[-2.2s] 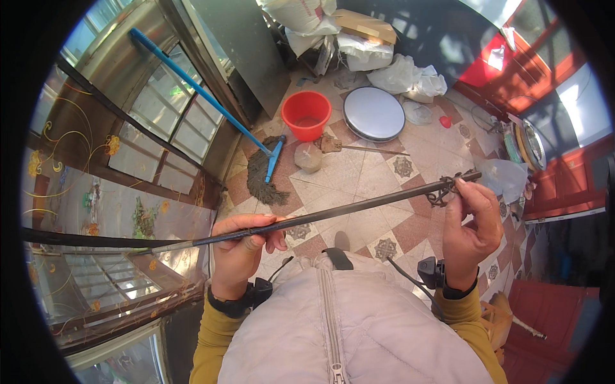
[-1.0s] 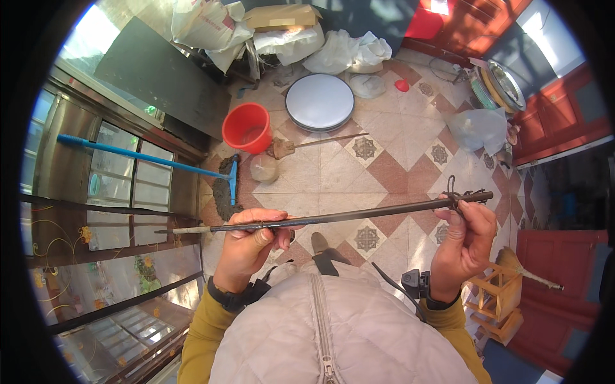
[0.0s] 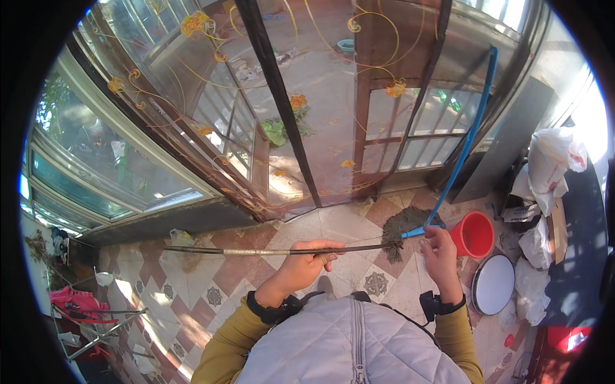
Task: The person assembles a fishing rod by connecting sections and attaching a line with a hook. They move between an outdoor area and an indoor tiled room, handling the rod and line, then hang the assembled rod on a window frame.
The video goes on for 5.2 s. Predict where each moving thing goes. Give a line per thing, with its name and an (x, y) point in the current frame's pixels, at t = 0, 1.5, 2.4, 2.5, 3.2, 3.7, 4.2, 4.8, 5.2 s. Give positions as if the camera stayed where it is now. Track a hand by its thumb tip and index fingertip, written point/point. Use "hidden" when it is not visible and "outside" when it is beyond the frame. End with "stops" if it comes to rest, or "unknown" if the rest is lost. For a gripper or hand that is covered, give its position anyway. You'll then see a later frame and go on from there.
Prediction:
thin dark rod with a pale band and knotted cord: (288, 252) (270, 82) (336, 14) (339, 11) (376, 3) outside (403, 1) (416, 5) (431, 9)
left hand: (335, 256)/(344, 248) (285, 79)/(286, 77) (331, 14)/(334, 14) (334, 11)/(338, 11) (370, 2)/(374, 4) outside outside/(400, 2) (409, 3)/(411, 5) (422, 7)/(425, 9)
right hand: (423, 243)/(426, 229) (273, 24)/(268, 23) (353, 14)/(353, 15) (356, 10)/(356, 11) (389, 2)/(388, 3) outside (404, 1)/(410, 1) (419, 4)/(421, 5) (437, 10)/(438, 10)

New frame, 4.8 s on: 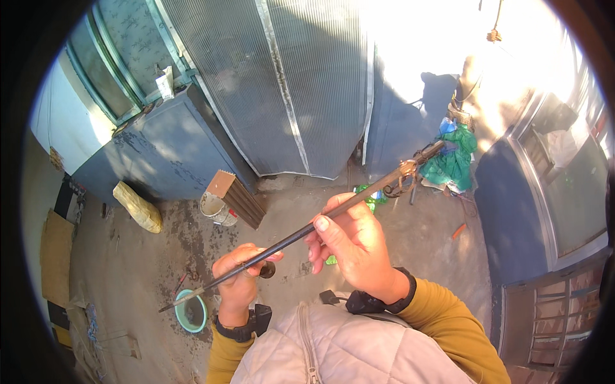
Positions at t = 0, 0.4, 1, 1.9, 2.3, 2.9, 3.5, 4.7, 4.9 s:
thin dark rod with a pale band and knotted cord: (303, 231) (389, 172) (431, 108) (454, 83) (453, 86) (443, 88) (452, 87) (458, 90) (461, 91)
left hand: (261, 268)/(265, 253) (334, 203)/(338, 192) (411, 115)/(415, 112) (456, 83)/(450, 87) (457, 87)/(451, 88) (452, 85)/(449, 82) (452, 90)/(450, 92) (457, 92)/(456, 97) (458, 93)/(457, 98)
right hand: (321, 223)/(324, 208) (434, 155)/(426, 150) (485, 103)/(477, 100) (464, 77)/(464, 75) (460, 81)/(460, 75) (456, 77)/(453, 74) (463, 75)/(459, 76) (469, 82)/(465, 86) (473, 81)/(467, 86)

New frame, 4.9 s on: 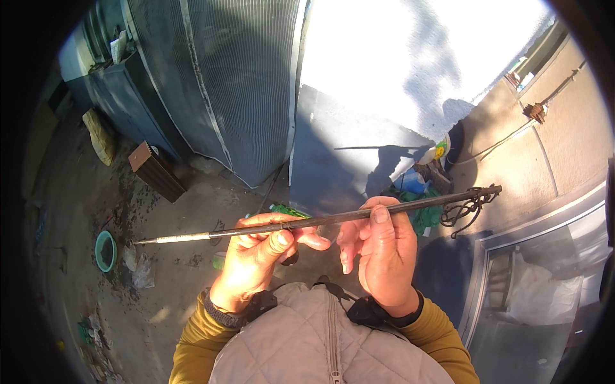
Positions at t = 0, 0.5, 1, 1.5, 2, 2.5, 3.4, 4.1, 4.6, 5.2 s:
thin dark rod with a pale band and knotted cord: (319, 221) (324, 227) (332, 235) (321, 228) (308, 225) (304, 231) (316, 236) (263, 248) (229, 252) (237, 243)
left hand: (288, 233)/(307, 229) (284, 236)/(304, 229) (299, 247)/(314, 239) (289, 239)/(307, 236) (278, 234)/(292, 229) (278, 246)/(292, 230) (263, 250)/(275, 238) (201, 275)/(205, 256) (171, 287)/(183, 270) (185, 271)/(195, 262)
right hand: (384, 208)/(363, 209) (395, 227)/(386, 215) (334, 249)/(363, 223) (340, 236)/(355, 217) (352, 229)/(359, 208) (348, 233)/(357, 214) (339, 251)/(354, 224) (313, 261)/(323, 231) (292, 239)/(289, 235) (312, 223)/(303, 206)

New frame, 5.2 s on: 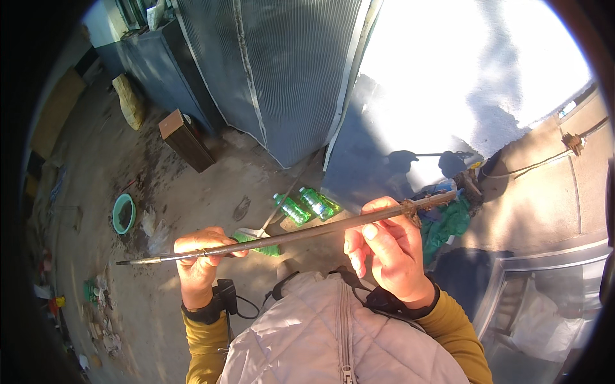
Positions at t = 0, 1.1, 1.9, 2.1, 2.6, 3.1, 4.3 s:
thin dark rod with a pale band and knotted cord: (283, 239) (295, 236) (311, 234) (315, 232) (326, 229) (326, 222) (330, 240)
left hand: (219, 263)/(229, 251) (264, 257)/(278, 239) (284, 252)/(300, 233) (292, 249)/(310, 232) (310, 242)/(328, 226) (308, 230)/(330, 226) (337, 257)/(359, 247)
right hand: (368, 229)/(362, 209) (356, 236)/(372, 213) (341, 235)/(369, 209) (341, 235)/(376, 203) (351, 232)/(385, 201) (376, 230)/(387, 208) (429, 235)/(411, 234)

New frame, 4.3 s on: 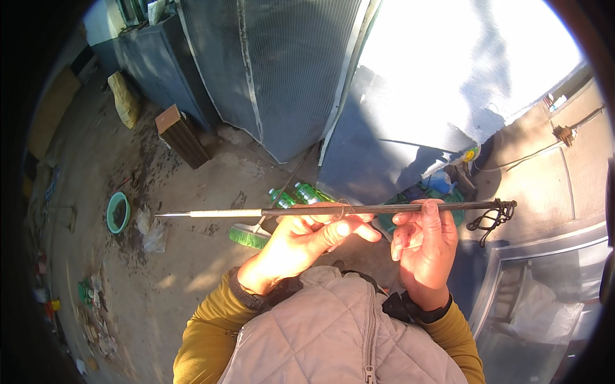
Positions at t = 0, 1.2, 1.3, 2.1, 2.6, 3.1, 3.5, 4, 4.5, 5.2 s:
thin dark rod with a pale band and knotted cord: (341, 210) (352, 200) (355, 199) (346, 195) (313, 194) (270, 187) (263, 186) (275, 185) (274, 186) (280, 194)
left hand: (351, 223)/(370, 216) (348, 197)/(368, 214) (346, 193)/(368, 215) (352, 210)/(367, 202) (320, 199)/(347, 194) (286, 190)/(306, 181) (283, 189)/(303, 194) (298, 187)/(319, 197) (299, 185)/(319, 194) (296, 198)/(319, 204)
right hand: (435, 203)/(417, 204) (426, 203)/(418, 208) (427, 203)/(419, 206) (424, 193)/(413, 198) (410, 180)/(395, 182) (377, 170)/(358, 169) (376, 168)/(360, 174) (394, 169)/(380, 183) (390, 165)/(376, 182) (388, 173)/(374, 186)

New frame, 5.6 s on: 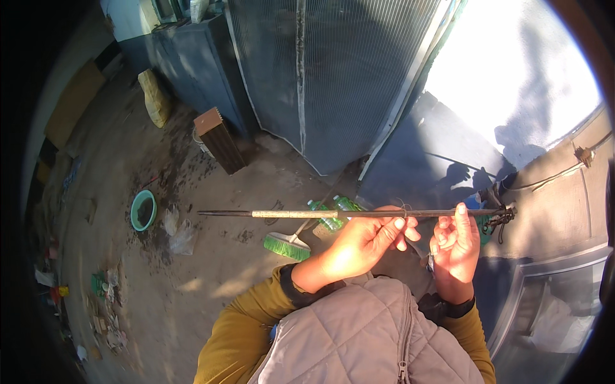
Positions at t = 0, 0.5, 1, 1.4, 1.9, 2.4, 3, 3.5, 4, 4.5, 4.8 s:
thin dark rod with a pale band and knotted cord: (375, 213) (374, 215) (382, 216) (401, 214) (415, 209) (432, 205) (439, 210) (430, 213) (428, 207) (383, 207) (333, 224)
left hand: (402, 221)/(414, 228) (401, 223)/(414, 229) (398, 223)/(413, 233) (402, 222)/(413, 228) (403, 213)/(417, 220) (424, 211)/(437, 215) (437, 216)/(448, 219) (420, 219)/(432, 220) (410, 212)/(422, 216) (388, 212)/(401, 213) (340, 218)/(350, 212)
right hand: (467, 206)/(455, 215) (465, 210)/(455, 214) (465, 210)/(455, 216) (466, 212)/(458, 216) (468, 211)/(466, 221) (479, 209)/(476, 219) (488, 207)/(484, 217) (475, 214)/(473, 219) (462, 219)/(465, 213) (447, 193)/(439, 201) (394, 195)/(390, 207)

